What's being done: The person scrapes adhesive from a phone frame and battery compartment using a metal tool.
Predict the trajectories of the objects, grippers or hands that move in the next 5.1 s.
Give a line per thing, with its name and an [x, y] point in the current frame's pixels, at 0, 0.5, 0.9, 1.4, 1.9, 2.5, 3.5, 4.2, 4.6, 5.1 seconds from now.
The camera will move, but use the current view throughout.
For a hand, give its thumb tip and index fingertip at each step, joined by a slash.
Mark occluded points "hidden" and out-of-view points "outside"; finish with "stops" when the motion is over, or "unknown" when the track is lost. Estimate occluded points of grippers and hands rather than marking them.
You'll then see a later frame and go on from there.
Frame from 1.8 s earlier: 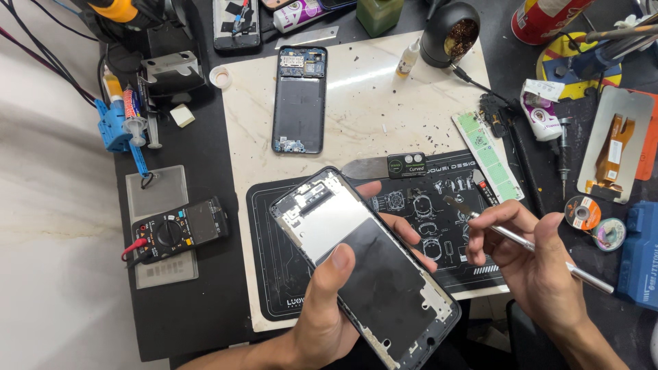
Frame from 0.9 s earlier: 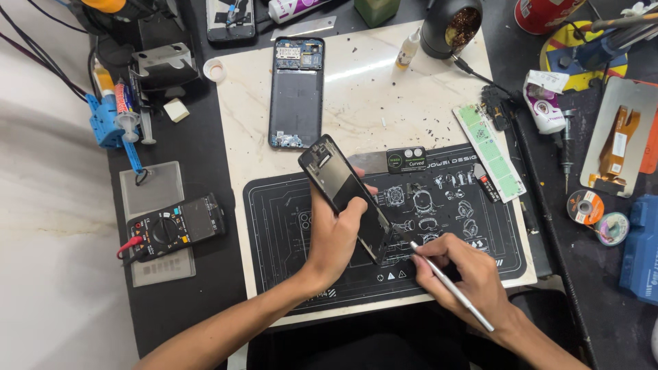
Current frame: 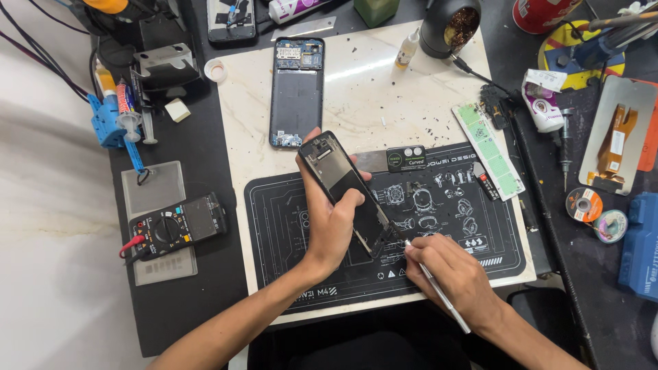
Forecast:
silver-handled scraping knife: [432, 281] [429, 280] [437, 282] [438, 286] [431, 278] [436, 280] [435, 276] [429, 270] [422, 258] [434, 260]
right hand: [406, 259]/[415, 255] [404, 264]/[409, 251] [411, 261]/[419, 251] [411, 264]/[420, 255] [408, 262]/[414, 249] [406, 262]/[415, 250] [405, 259]/[412, 247] [401, 251]/[407, 242] [400, 247]/[405, 236] [407, 245]/[409, 230]

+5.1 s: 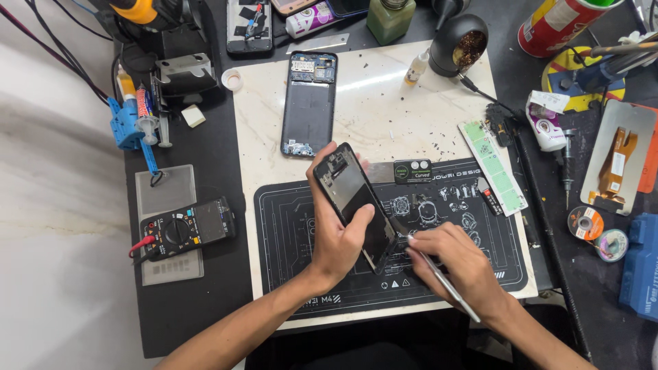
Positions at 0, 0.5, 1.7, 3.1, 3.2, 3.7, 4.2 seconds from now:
black phone frame with silver plate: [356, 205] [351, 206] [367, 255] [370, 258] [369, 257] [370, 258] [370, 252]
silver-handled scraping knife: [438, 272] [451, 282] [435, 279] [430, 275] [432, 284] [430, 276] [433, 272]
left hand: [366, 207]/[335, 146] [353, 198]/[319, 159] [383, 254]/[356, 245] [380, 253]/[357, 249] [381, 252]/[357, 249] [380, 252]/[357, 249] [385, 246]/[357, 242]
right hand: [411, 257]/[413, 242] [424, 257]/[432, 244] [409, 260]/[420, 251] [406, 253]/[414, 242] [404, 257]/[415, 248] [404, 253]/[411, 242] [407, 252]/[416, 240]

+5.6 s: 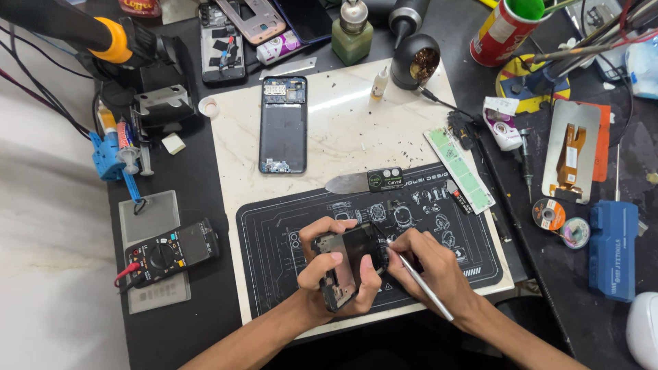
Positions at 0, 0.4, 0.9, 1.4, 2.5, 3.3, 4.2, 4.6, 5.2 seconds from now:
black phone frame with silver plate: [350, 262] [348, 262] [345, 259] [332, 236] [345, 258] [341, 252] [326, 224] [340, 247] [339, 244]
left hand: [366, 256]/[335, 254] [367, 255]/[334, 255] [363, 255]/[331, 248] [338, 239]/[311, 217] [354, 252]/[327, 247] [349, 247]/[324, 236] [327, 228]/[297, 194] [348, 243]/[320, 231] [347, 242]/[317, 227]

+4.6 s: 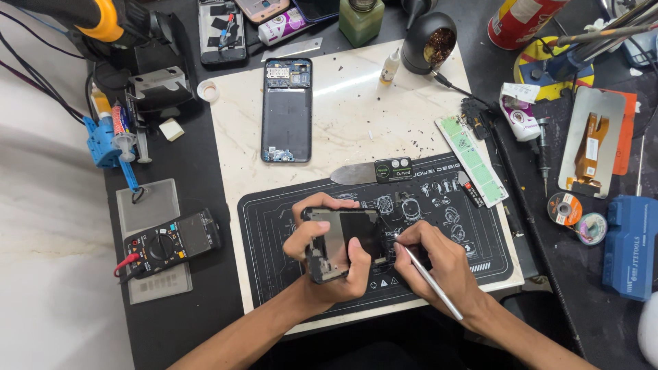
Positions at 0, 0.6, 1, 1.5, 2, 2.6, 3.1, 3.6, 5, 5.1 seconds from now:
black phone frame with silver plate: [344, 241] [343, 238] [341, 238] [329, 214] [326, 208] [327, 211] [329, 208] [331, 210] [337, 220] [337, 220]
left hand: [352, 237]/[323, 224] [351, 235]/[320, 220] [350, 234]/[320, 222] [328, 218]/[299, 183] [324, 207]/[299, 165] [325, 208]/[300, 162] [326, 199]/[308, 155] [327, 199]/[310, 155] [335, 209]/[324, 162] [334, 211]/[324, 162]
right hand: [397, 252]/[405, 242] [391, 247]/[397, 232] [392, 249]/[397, 237] [394, 251]/[397, 235] [399, 255]/[402, 244] [398, 259]/[402, 246] [399, 259]/[402, 245] [399, 259]/[401, 245] [388, 260]/[399, 255] [388, 259]/[395, 250]

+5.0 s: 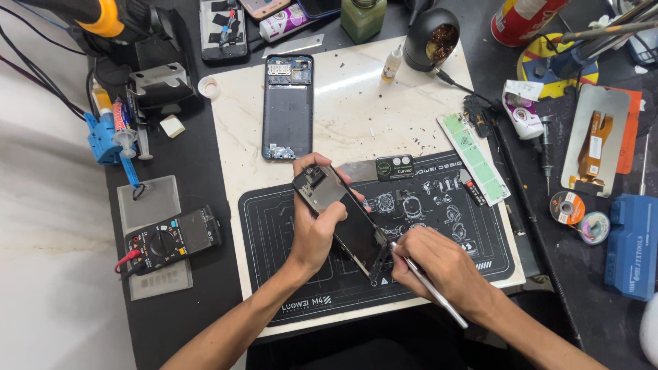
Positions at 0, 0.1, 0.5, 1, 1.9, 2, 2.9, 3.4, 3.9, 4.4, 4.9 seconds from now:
silver-handled scraping knife: [423, 279] [417, 273] [423, 280] [421, 280] [431, 290] [430, 291] [433, 294] [421, 279] [430, 287] [433, 293] [434, 292]
right hand: [393, 260]/[404, 255] [393, 259]/[400, 251] [399, 263]/[405, 254] [397, 262]/[402, 254] [404, 269]/[408, 261] [402, 270]/[408, 263] [402, 271]/[408, 262] [394, 262]/[399, 249] [397, 265]/[404, 254] stops

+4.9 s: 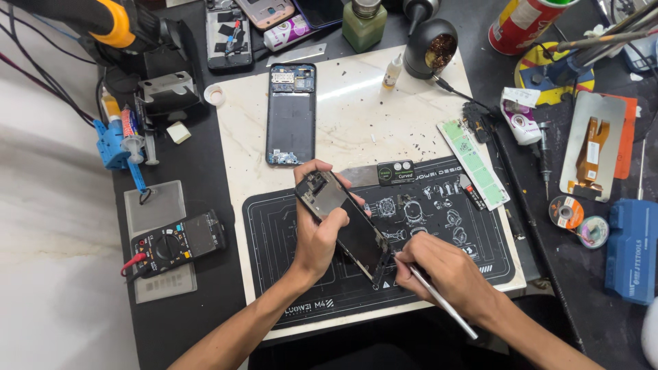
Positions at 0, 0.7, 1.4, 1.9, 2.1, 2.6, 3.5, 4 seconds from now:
black phone frame with silver plate: [343, 226] [341, 224] [340, 226] [348, 241] [356, 252] [351, 248] [373, 245] [394, 254]
silver-handled scraping knife: [432, 291] [424, 275] [437, 285] [426, 269] [428, 284] [425, 283] [426, 256] [414, 265]
left hand: [341, 216]/[330, 167] [341, 217]/[329, 169] [339, 223]/[326, 176] [354, 236]/[328, 221] [366, 246]/[338, 241] [367, 241]/[334, 229] [382, 256]/[370, 218] [354, 272]/[393, 224]
right hand: [397, 267]/[406, 259] [393, 259]/[395, 244] [401, 268]/[412, 258] [398, 251]/[403, 239] [398, 260]/[406, 251] [396, 256]/[403, 247] [388, 273]/[415, 248] [384, 271]/[403, 257]

